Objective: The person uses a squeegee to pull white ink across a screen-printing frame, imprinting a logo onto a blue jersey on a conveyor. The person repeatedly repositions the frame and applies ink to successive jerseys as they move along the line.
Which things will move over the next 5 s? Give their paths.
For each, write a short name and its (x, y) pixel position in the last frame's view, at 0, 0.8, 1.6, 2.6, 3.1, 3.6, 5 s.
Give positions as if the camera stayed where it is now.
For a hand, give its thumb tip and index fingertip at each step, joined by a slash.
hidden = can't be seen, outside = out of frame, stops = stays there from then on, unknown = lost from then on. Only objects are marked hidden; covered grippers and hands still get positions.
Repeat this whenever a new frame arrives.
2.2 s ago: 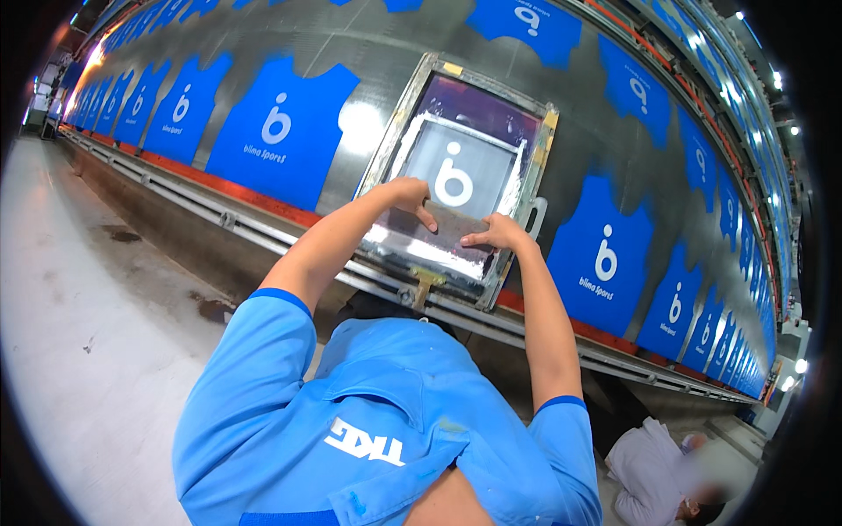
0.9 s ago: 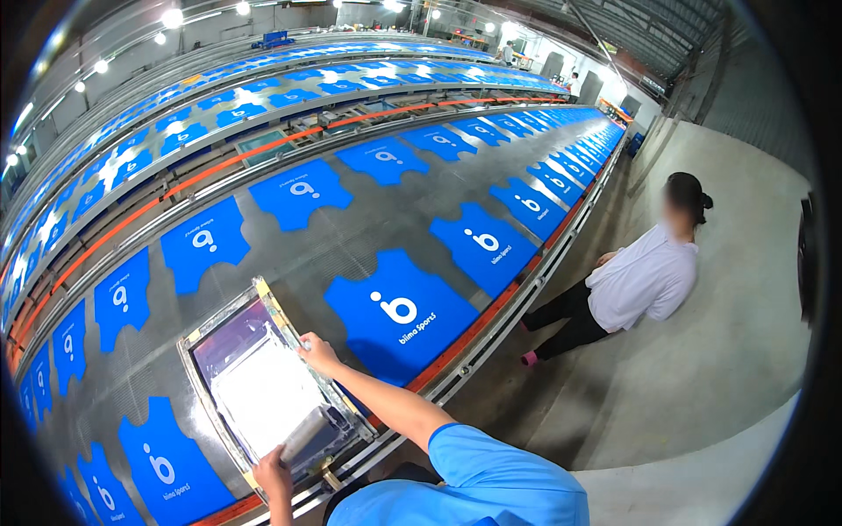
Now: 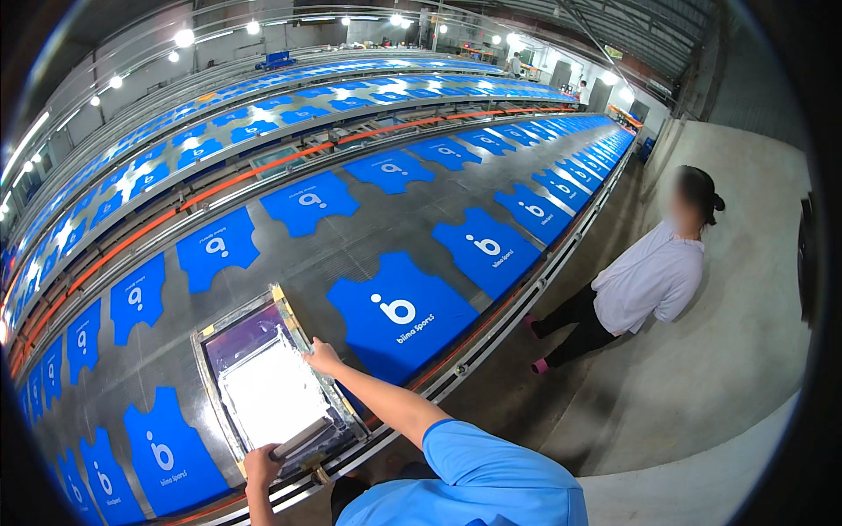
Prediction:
metal screen-printing frame: (274, 385) (277, 384) (277, 384) (277, 384) (277, 384) (277, 384) (217, 428)
wooden squeegee: (299, 441) (292, 444) (305, 433) (329, 417) (328, 432) (317, 434) (291, 482)
left hand: (285, 460)/(279, 447) (280, 463)/(274, 450) (293, 450)/(288, 439) (309, 442)/(300, 434) (309, 446)/(299, 439) (296, 454)/(288, 446) (273, 508)/(260, 494)
right hand: (302, 355)/(315, 336) (413, 412)/(418, 413) (449, 386)/(449, 394) unknown

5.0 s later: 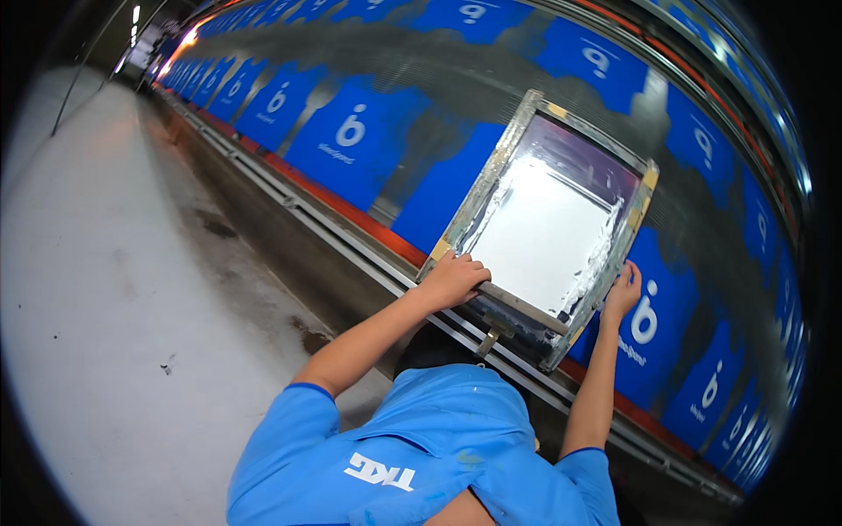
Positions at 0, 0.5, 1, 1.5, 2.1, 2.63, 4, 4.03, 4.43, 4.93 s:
metal screen-printing frame: (546, 226) (537, 218) (529, 216) (524, 229) stops
wooden squeegee: (516, 304) (508, 292) (515, 268) (524, 220) (552, 208) (546, 230) (568, 210) (567, 207) (557, 209) (502, 309)
left hand: (475, 291)/(487, 278) (468, 283)/(478, 269) (466, 249)/(477, 245) (485, 212)/(491, 204) (512, 199)/(521, 184) (508, 218)/(515, 205) (545, 217)/(532, 194) (549, 211)/(536, 188) (526, 205)/(538, 192) (463, 299)/(490, 290)
right hand: (629, 262)/(627, 259) (613, 260)/(613, 257) (604, 245)/(604, 243) (602, 265)/(601, 261) (578, 238)/(592, 222) (571, 255)/(586, 249) (597, 279)/(610, 276) (598, 287)/(611, 285) (588, 279)/(593, 276) (617, 254)/(618, 251)

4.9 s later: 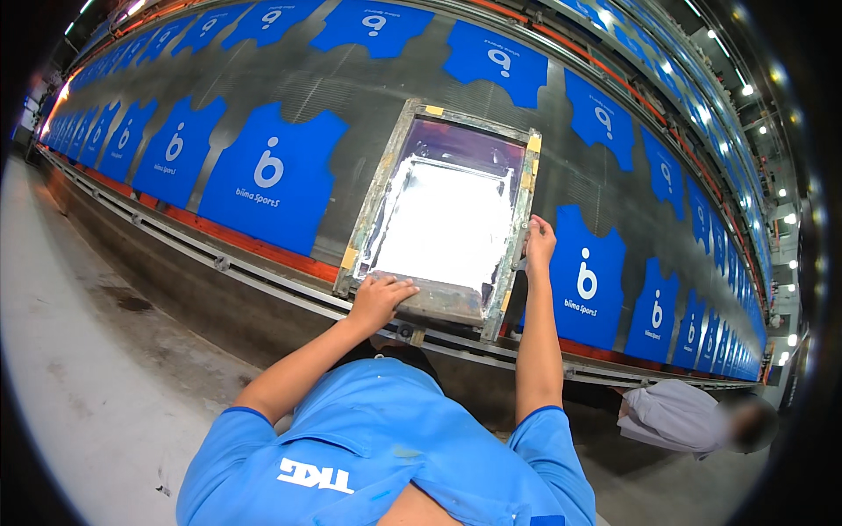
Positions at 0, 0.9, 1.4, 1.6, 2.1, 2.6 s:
metal screen-printing frame: (447, 217) (530, 216) (407, 193) (397, 193) (425, 214) (442, 202)
wooden squeegee: (434, 304) (479, 279) (357, 271) (347, 277) (384, 307) (418, 278)
left hand: (391, 305)/(416, 288) (438, 273)/(445, 259) (324, 271)/(328, 256) (310, 276)/(316, 261) (340, 304)/(348, 290) (360, 268)/(375, 259)
right hand: (532, 220)/(532, 216) (586, 221)/(585, 218) (467, 209)/(470, 205) (457, 216)/(460, 213) (488, 240)/(489, 239) (521, 222)/(519, 220)

